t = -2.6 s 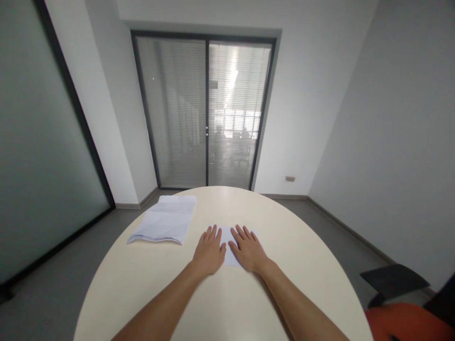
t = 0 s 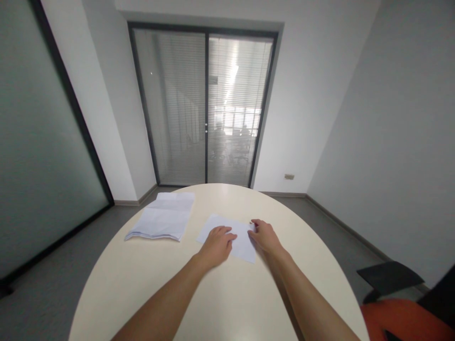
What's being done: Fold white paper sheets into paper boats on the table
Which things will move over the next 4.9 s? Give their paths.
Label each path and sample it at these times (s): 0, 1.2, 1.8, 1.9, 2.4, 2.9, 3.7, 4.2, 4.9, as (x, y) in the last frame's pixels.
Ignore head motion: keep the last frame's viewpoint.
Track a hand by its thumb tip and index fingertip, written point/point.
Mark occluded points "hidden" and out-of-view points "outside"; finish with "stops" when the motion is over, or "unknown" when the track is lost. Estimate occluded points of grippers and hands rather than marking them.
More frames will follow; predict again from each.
white paper sheet: (229, 237) (225, 236) (226, 231) (226, 229) (227, 223) (233, 224) (236, 221) (234, 225) (235, 231)
left hand: (231, 242)/(236, 237) (243, 258)/(238, 239) (235, 251)/(237, 237) (237, 252)/(238, 236) (230, 234)/(229, 239) (226, 229)/(226, 232) (215, 217)/(215, 219) (212, 220)/(208, 213) (237, 245)/(236, 234)
right hand: (251, 232)/(252, 222) (250, 228)/(247, 221) (246, 232)/(246, 231) (245, 233)/(243, 228) (246, 233)/(240, 228) (244, 230)/(241, 231) (255, 217)/(264, 205) (250, 223)/(261, 208) (256, 229)/(251, 221)

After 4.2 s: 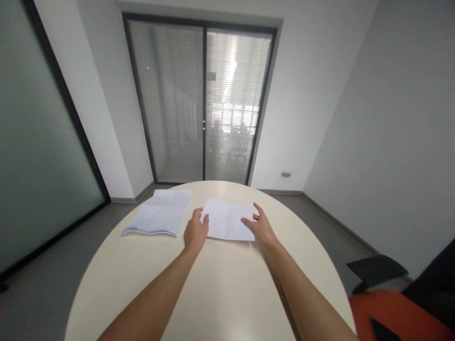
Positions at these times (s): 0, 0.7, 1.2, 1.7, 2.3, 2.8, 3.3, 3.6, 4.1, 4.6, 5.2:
left hand: (206, 215)/(203, 208) (230, 239)/(229, 228) (227, 236)/(227, 227) (226, 235)/(229, 231) (218, 221)/(222, 220) (216, 221)/(223, 217) (217, 221)/(224, 215) (217, 222)/(225, 217) (222, 224)/(228, 220) (222, 222)/(225, 220) (217, 216)/(219, 216)
right hand: (243, 217)/(254, 203) (249, 223)/(245, 216) (236, 240)/(234, 228) (238, 231)/(237, 234) (245, 221)/(242, 222) (251, 218)/(249, 218) (257, 213)/(249, 212) (241, 223)/(238, 219) (240, 222)/(236, 222) (242, 221)/(239, 222) (248, 214)/(248, 207)

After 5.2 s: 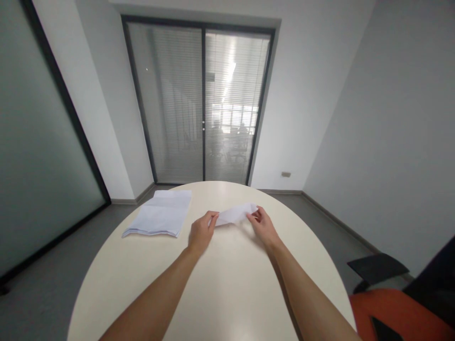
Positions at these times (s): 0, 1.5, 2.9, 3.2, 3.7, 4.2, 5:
white paper sheet: (234, 215) (237, 231) (225, 230) (225, 229) (223, 229) stops
left hand: (217, 217)/(219, 216) (225, 230)/(225, 232) (220, 234)/(211, 219) (221, 239)/(213, 219) (223, 241)/(214, 222) (214, 232)/(210, 220) (214, 233)/(218, 227)
right hand: (247, 214)/(247, 207) (232, 236)/(226, 226) (225, 248)/(223, 227) (223, 248)/(222, 227) (224, 241)/(221, 228) (222, 241)/(218, 228) (222, 250)/(219, 229)

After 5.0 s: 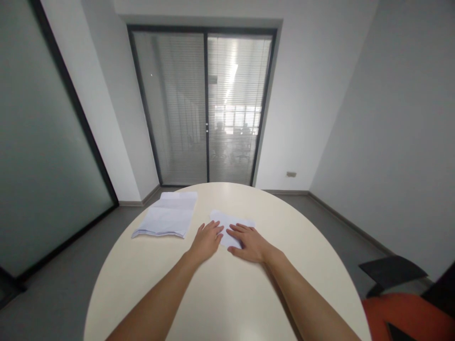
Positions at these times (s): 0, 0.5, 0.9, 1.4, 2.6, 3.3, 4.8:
left hand: (221, 235)/(225, 228) (228, 245)/(229, 234) (228, 248)/(229, 239) (229, 248)/(230, 243) (227, 243)/(228, 241) (223, 237)/(227, 229) (230, 240)/(232, 239)
right hand: (230, 251)/(227, 230) (231, 252)/(227, 231) (233, 253)/(229, 231) (233, 253)/(229, 232) (238, 251)/(233, 238) (247, 230)/(244, 229) (233, 249)/(230, 231)

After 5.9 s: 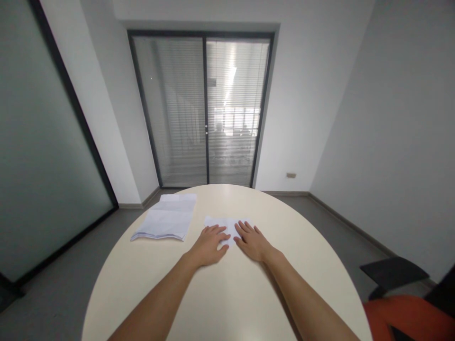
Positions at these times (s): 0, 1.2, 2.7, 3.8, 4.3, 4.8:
left hand: (227, 247)/(231, 237) (232, 256)/(235, 247) (234, 258)/(234, 236) (232, 256)/(234, 233) (226, 243)/(225, 221) (227, 240)/(229, 228)
right hand: (235, 238)/(236, 225) (241, 233)/(239, 223) (243, 231)/(235, 221) (243, 224)/(241, 225) (242, 225)/(243, 227) (240, 229)/(235, 224)

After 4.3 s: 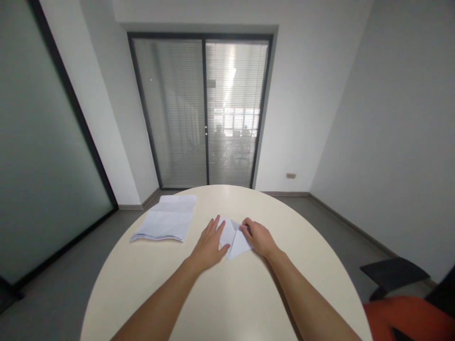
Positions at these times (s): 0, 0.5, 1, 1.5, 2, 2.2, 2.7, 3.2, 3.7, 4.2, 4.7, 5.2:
white paper sheet: (233, 238) (232, 238) (232, 236) (231, 238) (229, 235) (229, 236) (227, 235) (228, 231) (228, 227) (233, 226) (234, 222) (236, 236)
left hand: (226, 245)/(225, 222) (227, 241)/(229, 230) (229, 246)/(234, 241) (228, 246)/(233, 230) (229, 245)/(228, 233) (231, 251)/(230, 235) (228, 245)/(230, 238) (224, 243)/(228, 237) (218, 234)/(219, 234) (214, 230)/(216, 231) (213, 224)/(214, 220) (219, 240)/(224, 231)
right hand: (242, 226)/(243, 228) (240, 230)/(236, 226) (242, 233)/(237, 225) (242, 244)/(229, 241) (235, 247)/(232, 232) (235, 245)/(234, 230) (234, 250)/(229, 234) (237, 237)/(232, 235) (240, 232)/(239, 236) (250, 227)/(247, 226) (254, 216)/(257, 208) (258, 225)/(254, 220)

